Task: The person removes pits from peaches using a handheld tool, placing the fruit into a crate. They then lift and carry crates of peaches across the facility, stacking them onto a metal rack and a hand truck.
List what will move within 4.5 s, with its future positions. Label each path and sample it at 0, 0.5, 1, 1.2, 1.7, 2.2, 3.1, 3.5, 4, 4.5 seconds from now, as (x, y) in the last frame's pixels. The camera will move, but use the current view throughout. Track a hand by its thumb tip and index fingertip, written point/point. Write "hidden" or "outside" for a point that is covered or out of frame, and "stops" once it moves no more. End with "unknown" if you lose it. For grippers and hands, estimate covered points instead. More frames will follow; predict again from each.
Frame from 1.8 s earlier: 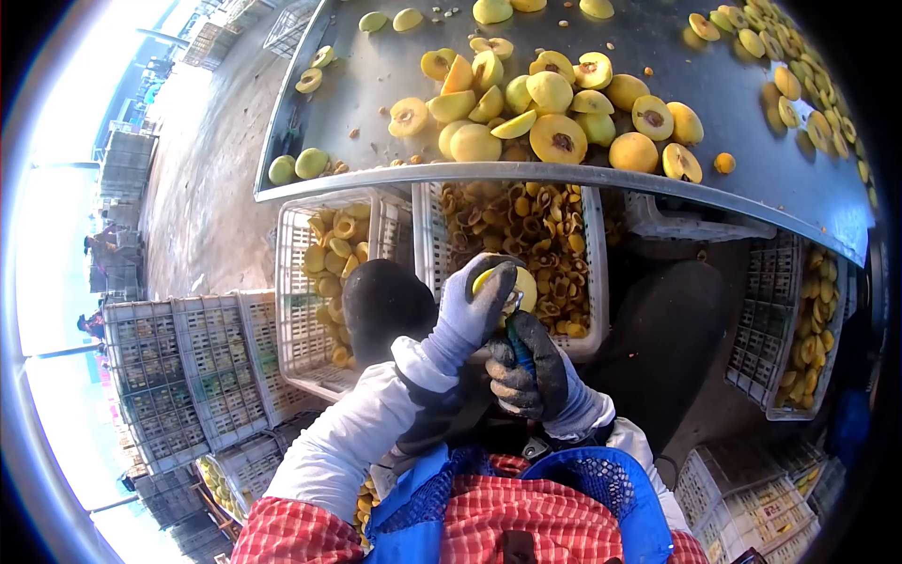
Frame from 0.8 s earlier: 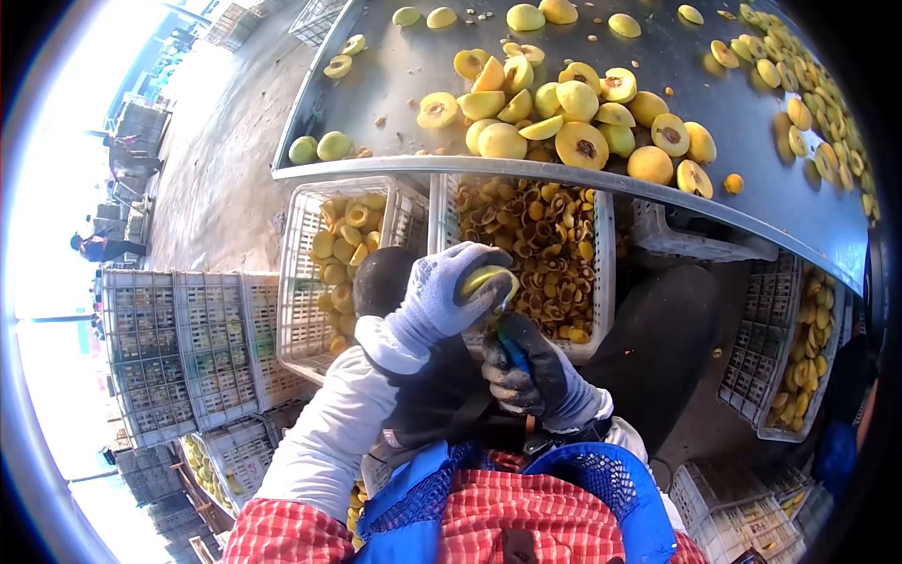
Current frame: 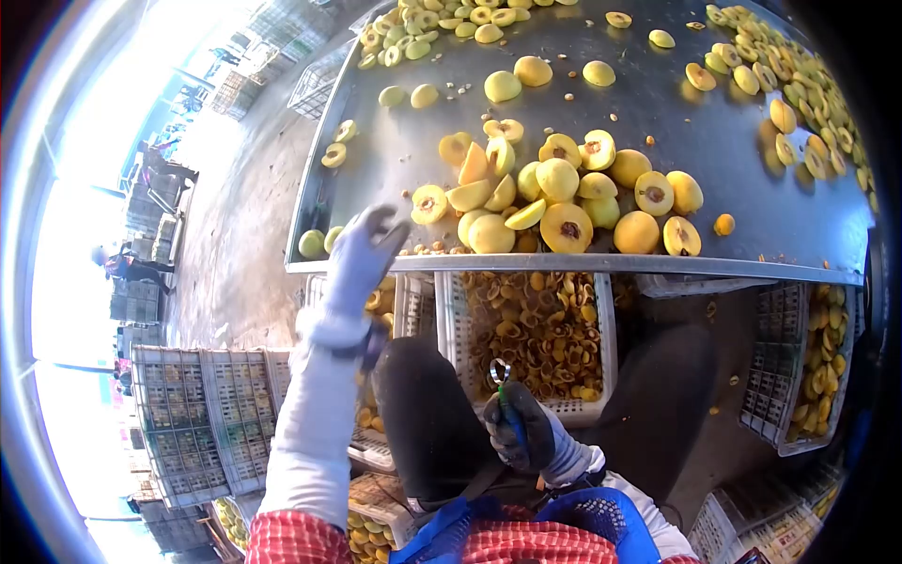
pitting tool with blue-green handle: (507, 402) (522, 360) (529, 397) (531, 433) (520, 402) (541, 362) (594, 415) (577, 439) (544, 421) (562, 380)
yellow peach half: (428, 204) (500, 326) (520, 363) (524, 379) hidden hidden hidden hidden hidden hidden
yellow peach half: (490, 235) (490, 235) (490, 235) (490, 235) (490, 235) (464, 214) (590, 382) (588, 398) hidden hidden
yellow-green peach half: (471, 227) (471, 227) (471, 227) (471, 227) (471, 227) (471, 227) (471, 227) (471, 227) (471, 227) (456, 216)
left hand: (406, 234)/(389, 214) (502, 308)/(503, 291) (523, 344)/(534, 337) (529, 362)/(543, 353) (385, 305)/(366, 292) (471, 237)/(458, 199) (585, 373)/(593, 345) (584, 377)/(598, 367) (370, 319)/(356, 304) (457, 238)/(453, 195)
right hand: (517, 381)/(498, 416) (508, 374)/(511, 359) (510, 425)/(514, 404) (541, 412)/(525, 446) (530, 387)/(507, 422) (545, 354)/(521, 380) (585, 425)/(596, 413) (590, 431)/(560, 465) (556, 400)/(532, 436) (568, 374)/(544, 390)

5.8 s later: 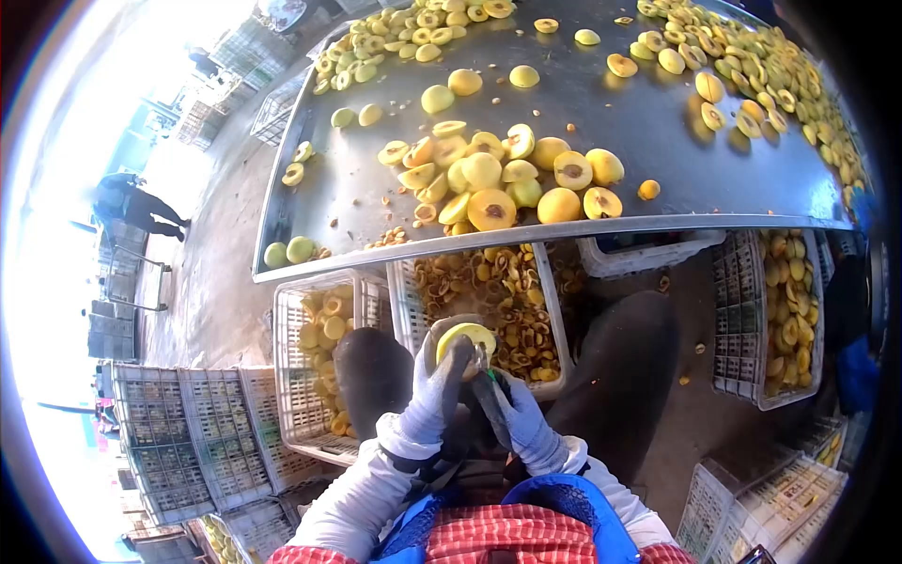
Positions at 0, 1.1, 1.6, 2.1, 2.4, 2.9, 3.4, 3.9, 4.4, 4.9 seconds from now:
pitting tool with blue-green handle: (490, 375) (494, 400) (472, 413) (477, 370) (472, 362) (426, 361) (357, 211) (197, 245) hidden hidden
yellow-green peach half: (465, 345) (450, 382) (450, 380) (393, 347) (339, 277) hidden hidden hidden hidden hidden
metal platform hand truck: hidden hidden (215, 345) (215, 345) (215, 345) (215, 345) (215, 345) (215, 345) (215, 345) (129, 358)
left hand: (462, 341)/(468, 321) (456, 385)/(444, 353) (459, 384)/(459, 351) (378, 337)/(392, 328) (340, 276)/(344, 274) (280, 419)/(286, 427) (247, 516)/(258, 515) (91, 408)/(86, 405) (111, 404)/(111, 408) (113, 404)/(117, 410)
right hand: (477, 386)/(475, 369) (484, 417)/(482, 394) (477, 412)/(464, 420) (488, 356)/(474, 381) (483, 348)/(466, 369) (443, 325)/(443, 356) (356, 208)/(370, 206) (198, 288)/(210, 290) (113, 224)/(117, 219) (114, 241)/(112, 236)

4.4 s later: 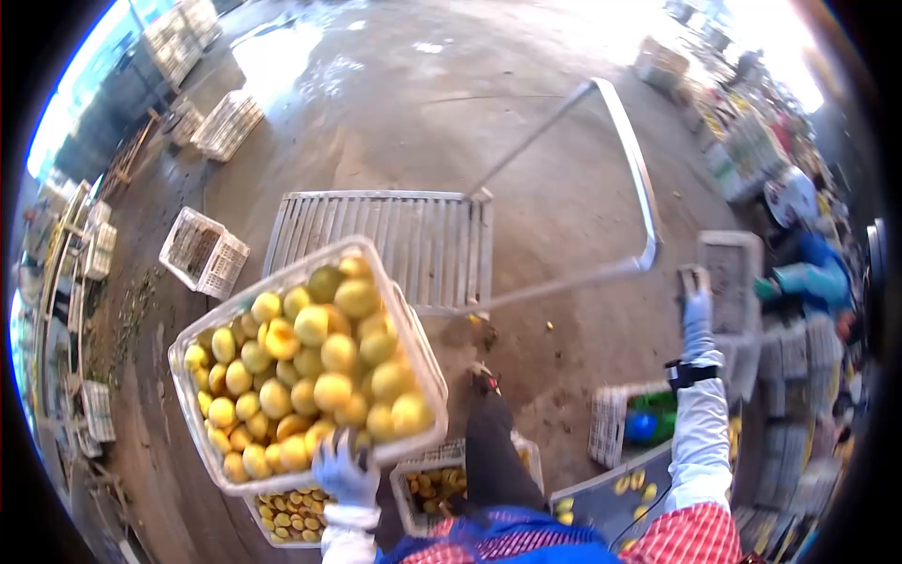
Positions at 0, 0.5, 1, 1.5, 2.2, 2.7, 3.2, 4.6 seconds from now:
metal platform hand truck: (383, 251) (414, 168) (366, 187) (375, 237) stops
white crate full of peach halves: (303, 369) (303, 369) (303, 369) (303, 369) (319, 372) (319, 358) (367, 266) (423, 197)
left hand: (364, 446)/(349, 432) (361, 434)/(349, 423) (358, 443)/(345, 423) (291, 420)/(268, 410) (210, 429)/(210, 436) (226, 432)/(226, 432) (291, 313)/(273, 323) (443, 228)/(445, 228)
right hand: (677, 282)/(679, 280) (632, 182)/(637, 162) (625, 124)/(625, 108) (463, 210)/(463, 211) (367, 303)/(377, 314) (363, 250)/(378, 260) (397, 174)/(412, 186) (400, 129)/(405, 125)

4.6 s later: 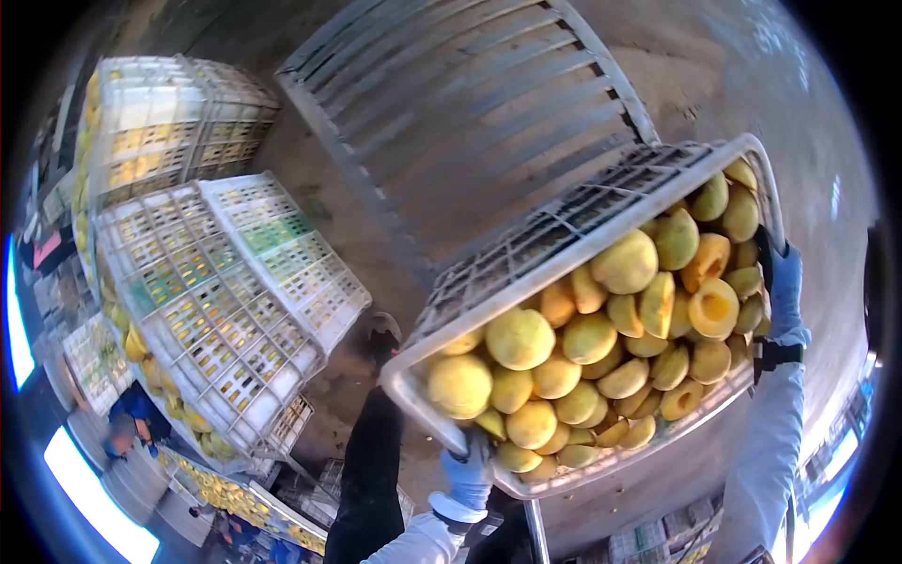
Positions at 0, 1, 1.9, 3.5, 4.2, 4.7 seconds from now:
white crate full of peach halves: (592, 324) (582, 238) stops
white crate full of peach halves: (197, 317) (197, 317) (212, 316) (273, 476) (666, 519) (703, 448)
left hand: (480, 436)/(478, 443) (461, 491)/(448, 461) (99, 295)/(86, 297) (162, 459)/(171, 449) outside outside
right hand: (765, 238)/(770, 240) (639, 441)/(667, 410) (236, 450)/(243, 430) outside unknown

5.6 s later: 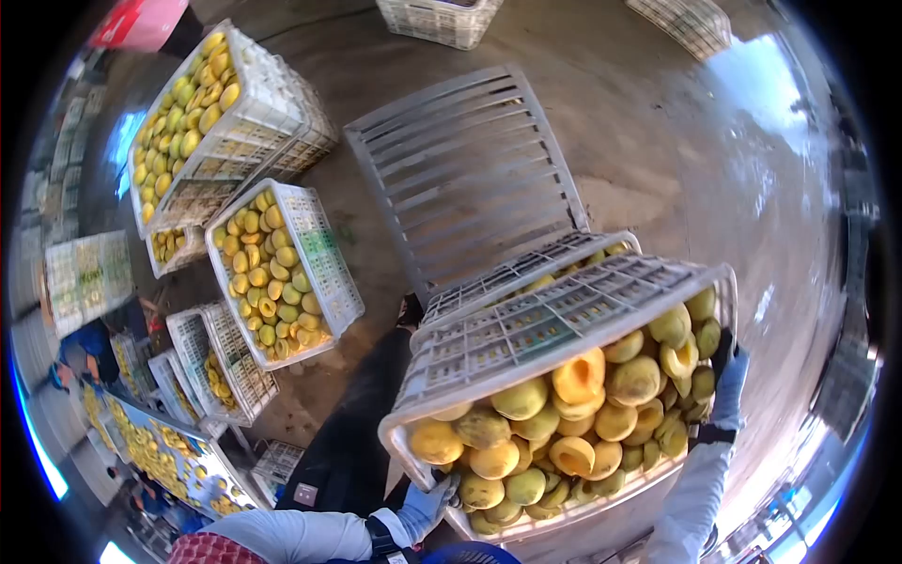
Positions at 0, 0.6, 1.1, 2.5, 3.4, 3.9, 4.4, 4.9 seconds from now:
white crate full of peach halves: (564, 402) (561, 395) (574, 396) (569, 381) stops
white crate full of peach halves: (279, 275) (279, 275) (279, 275) (253, 274) (295, 242) (309, 219) (305, 216) (282, 200)
left hand: (453, 474)/(450, 480) (455, 491)/(452, 479) (465, 477)/(461, 479) (238, 328)/(245, 325) (241, 310)/(247, 315) (261, 214)/(259, 213) (252, 212)/(260, 215) (231, 240)/(251, 241)
right hand: (728, 332)/(716, 342) (720, 323)/(714, 344) (724, 329)/(712, 340) (297, 347)/(299, 345) (394, 291)/(411, 289) (387, 276)/(398, 275) (392, 274)/(398, 279) (356, 238)/(377, 246)

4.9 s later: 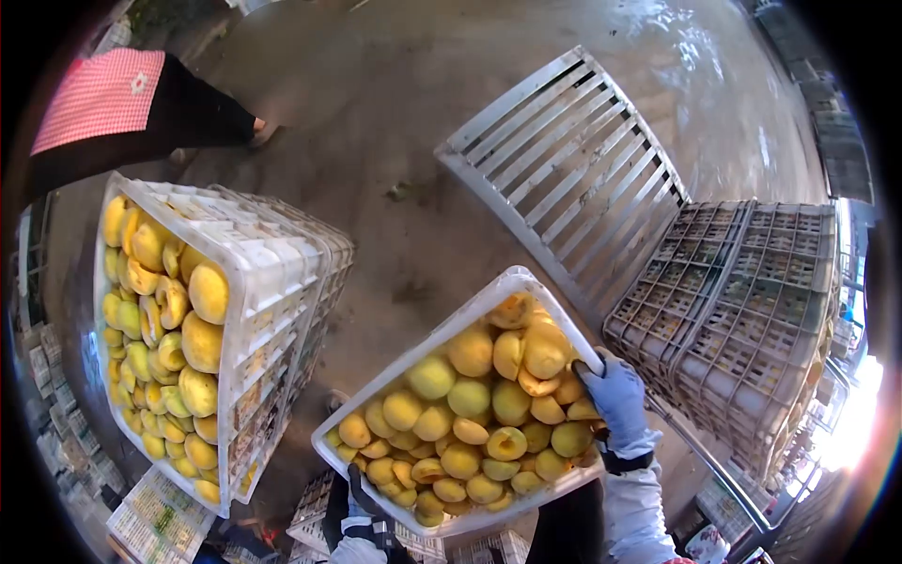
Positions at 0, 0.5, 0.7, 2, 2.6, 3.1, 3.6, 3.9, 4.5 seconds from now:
white crate full of peach halves: (465, 409) (507, 282) (506, 265) (546, 189) (513, 170) (546, 157) (634, 123) (635, 121) (628, 106)
left hand: (349, 468)/(369, 446) (374, 311)/(373, 305) (374, 250)/(361, 270) (547, 15)/(521, 24) (497, 18)/(483, 40) outside/(569, 27) (647, 11)/(630, 22) (650, 16)/(639, 31) (592, 6)/(604, 10)
right hand: (580, 364)/(595, 352) (664, 242)/(663, 252) (672, 236)/(670, 247) (659, 280)/(654, 300) (677, 249)/(668, 267) (669, 251)/(661, 274) (724, 216)/(718, 234) (735, 197)/(738, 225) (710, 204)/(702, 228)

